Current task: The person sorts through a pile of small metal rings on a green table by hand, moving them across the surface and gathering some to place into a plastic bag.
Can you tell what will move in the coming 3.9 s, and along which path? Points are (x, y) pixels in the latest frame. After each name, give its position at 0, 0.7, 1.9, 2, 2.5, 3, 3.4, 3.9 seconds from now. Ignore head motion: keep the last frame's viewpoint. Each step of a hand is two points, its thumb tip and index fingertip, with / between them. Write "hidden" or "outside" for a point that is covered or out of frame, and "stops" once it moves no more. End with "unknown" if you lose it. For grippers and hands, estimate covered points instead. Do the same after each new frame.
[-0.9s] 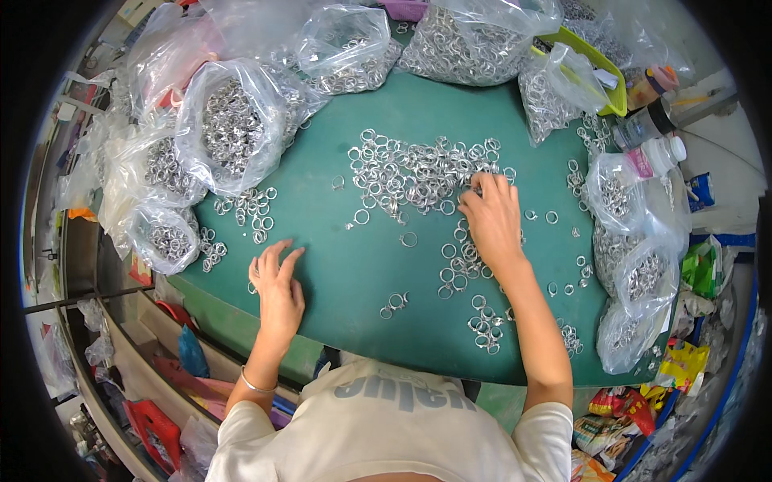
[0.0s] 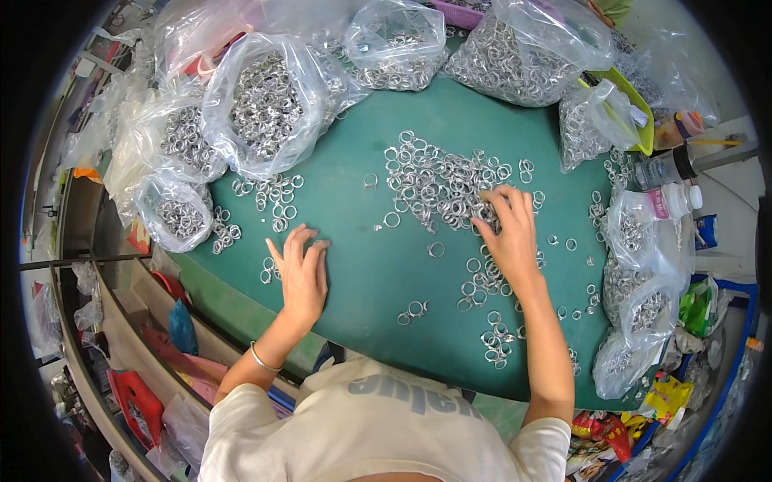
handful of silver metal rings: (496, 340) (496, 340) (496, 340) (496, 340) (496, 340) (495, 348) (501, 351) (474, 343)
left hand: (325, 257)/(330, 246) (420, 221)/(414, 210) (418, 208)/(434, 191) (419, 215)/(436, 195) (461, 337)/(488, 318) (461, 334)/(498, 322) (483, 355)/(510, 329) (432, 361)/(447, 373)
right hand: (479, 221)/(483, 197) (519, 207)/(523, 197) (577, 354)/(585, 340) (576, 357)/(581, 344) (525, 335)/(529, 315) (515, 350)/(518, 330) (513, 358)/(524, 333) (450, 358)/(460, 327)

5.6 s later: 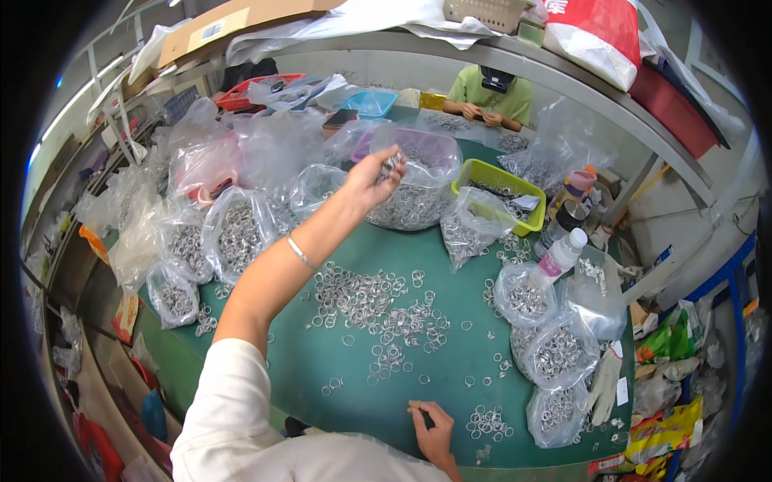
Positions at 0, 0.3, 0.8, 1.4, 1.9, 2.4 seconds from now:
handful of silver metal rings: (388, 166) (458, 223) hidden hidden hidden hidden
small clear plastic bag of rings: (473, 224) (473, 224) (473, 224) (461, 238) (471, 253) (466, 239)
left hand: (397, 149)/(398, 156) (471, 207)/(472, 212) (493, 207)/(493, 206) (482, 214)/(486, 212) (500, 234)/(496, 231) (276, 146)/(280, 141)
right hand: (415, 408)/(414, 404) (406, 404)/(407, 397) (406, 402)/(406, 391) (481, 243)/(480, 241) (486, 245)/(482, 243) (490, 251)/(488, 230)

